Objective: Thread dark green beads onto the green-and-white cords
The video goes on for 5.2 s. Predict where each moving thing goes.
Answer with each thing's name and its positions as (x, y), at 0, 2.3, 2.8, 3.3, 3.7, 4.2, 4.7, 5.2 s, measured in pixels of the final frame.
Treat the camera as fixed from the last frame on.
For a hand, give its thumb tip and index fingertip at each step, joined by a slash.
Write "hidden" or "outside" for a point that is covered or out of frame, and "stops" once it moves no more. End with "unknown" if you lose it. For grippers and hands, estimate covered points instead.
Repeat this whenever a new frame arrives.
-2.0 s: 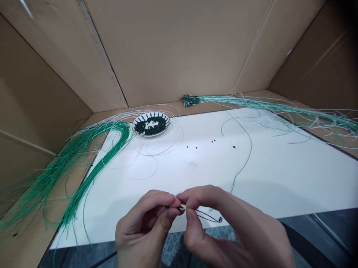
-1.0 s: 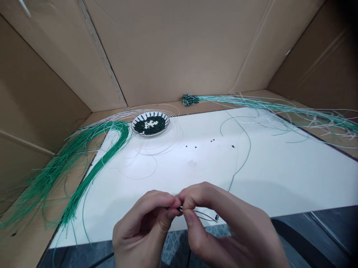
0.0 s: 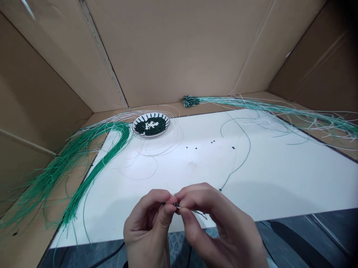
green-and-white cord pair with beads: (220, 190) hidden (291, 176) (291, 180) (290, 184) (290, 189) (267, 187) (261, 188)
dark green bead: hidden hidden hidden hidden hidden (181, 149) (193, 185) (194, 188)
left hand: (174, 202)/(166, 199) outside/(14, 219) (146, 123)/(143, 120) (149, 125)/(148, 121) (152, 124)/(151, 120) (181, 150)/(179, 154) (198, 183)/(196, 189) (196, 184)/(194, 188)

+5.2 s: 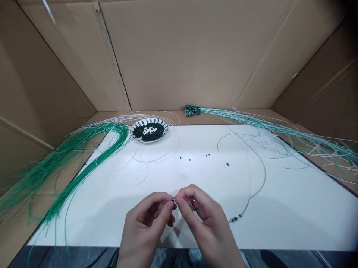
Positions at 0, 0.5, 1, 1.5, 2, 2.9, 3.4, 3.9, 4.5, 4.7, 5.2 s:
green-and-white cord pair with beads: (240, 216) (234, 213) (223, 218) (224, 219) (227, 219) (228, 218) (232, 221) (239, 223) (242, 231) (241, 232) (244, 233)
dark green bead: (175, 204) (173, 208) (167, 214) (168, 219) (168, 226) (169, 226) (169, 226) (169, 227) (169, 219) (170, 214) (170, 209)
left hand: (177, 200)/(175, 204) (174, 207)/(175, 210) (171, 215)/(170, 216) (169, 218)/(168, 220) (170, 224)/(170, 230) (168, 223)/(173, 238) (168, 225)/(174, 241) (168, 226)/(174, 239) (169, 220)/(179, 221) (167, 215)/(176, 215) (170, 210)/(170, 212)
right hand: (177, 195)/(175, 209) (177, 205)/(179, 204) (171, 214)/(177, 226) (172, 217)/(178, 227) (166, 223)/(177, 223) (165, 224)/(178, 218) (169, 219)/(177, 219) (172, 222)/(174, 217) (173, 217)/(174, 208) (171, 213)/(175, 210) (172, 210)/(171, 209)

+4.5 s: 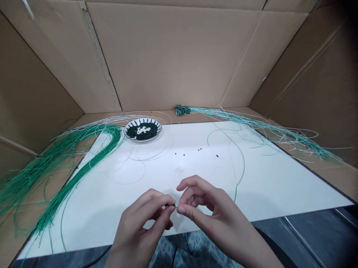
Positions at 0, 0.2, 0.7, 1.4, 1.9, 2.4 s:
green-and-white cord pair with beads: (234, 202) (234, 204) (236, 204) (232, 204) (228, 203) (222, 200)
dark green bead: (173, 205) (173, 200) (173, 197) hidden hidden hidden
left hand: (173, 206)/(182, 205) (170, 202)/(179, 200) (173, 197)/(173, 199) (172, 195)/(168, 205) (174, 194)/(166, 204) (164, 192)/(157, 187)
right hand: (176, 202)/(176, 195) (174, 200)/(178, 197) (175, 197)/(174, 196) (168, 196)/(171, 204) (163, 195)/(170, 204) (163, 197)/(172, 204)

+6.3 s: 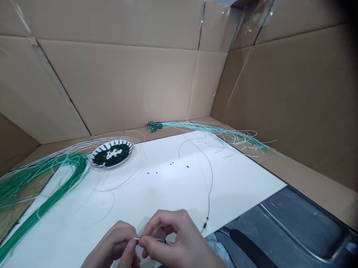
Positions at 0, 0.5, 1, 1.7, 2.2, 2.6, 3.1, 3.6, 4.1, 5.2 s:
green-and-white cord pair with beads: (208, 219) (221, 211) (234, 205) (253, 202) (254, 204) (254, 203) (254, 202) (240, 199) (199, 206) (169, 218)
dark green bead: (173, 162) (173, 162) (173, 162) (173, 162) (173, 162) (173, 162) (187, 173) (178, 186) (143, 211) (112, 235)
right hand: (136, 247)/(139, 245) (165, 222)/(167, 220) (171, 207)/(171, 207) (204, 170)/(207, 179) (202, 175)/(203, 182) (203, 174)/(204, 181) (202, 175)/(204, 182) (184, 188)/(189, 193) (149, 217)/(157, 218) (118, 239)/(122, 246)

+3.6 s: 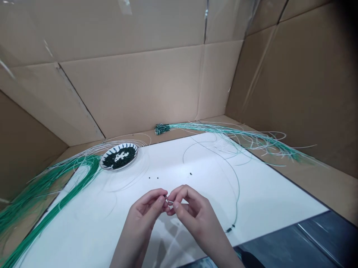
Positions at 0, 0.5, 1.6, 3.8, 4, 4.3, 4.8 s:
green-and-white cord pair with beads: (233, 226) (178, 228) (144, 236) (163, 237) (154, 243) (145, 249) (143, 247)
dark green bead: (166, 199) (120, 224) (91, 243) hidden hidden hidden hidden
left hand: (167, 194)/(167, 194) (124, 221)/(131, 218) (92, 242)/(108, 235) unknown
right hand: (170, 203)/(176, 208) (129, 230)/(135, 233) (100, 247)/(101, 255) (115, 246)/(119, 239) (105, 251)/(111, 260) outside outside

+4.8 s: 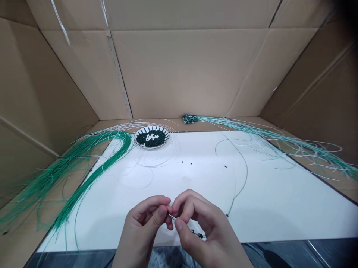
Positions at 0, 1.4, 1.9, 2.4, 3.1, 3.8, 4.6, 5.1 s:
green-and-white cord pair with beads: (227, 215) (229, 218) (229, 218) (230, 219) (231, 218) (232, 218) (235, 221) (261, 223)
dark green bead: hidden hidden hidden hidden hidden (174, 224) (178, 226) (191, 216)
left hand: (173, 204)/(168, 202) (175, 211)/(169, 206) (176, 213)/(169, 207) (178, 217)/(169, 209) (180, 220)/(170, 212) (181, 224)/(168, 210) (184, 223)/(170, 210) (195, 215)/(191, 220)
right hand: (174, 223)/(188, 234) (176, 228)/(192, 240) (178, 230)/(191, 239) (180, 232)/(194, 239) (179, 231)/(193, 240) (180, 233)/(193, 241) (175, 228)/(192, 238) (189, 215)/(199, 229)

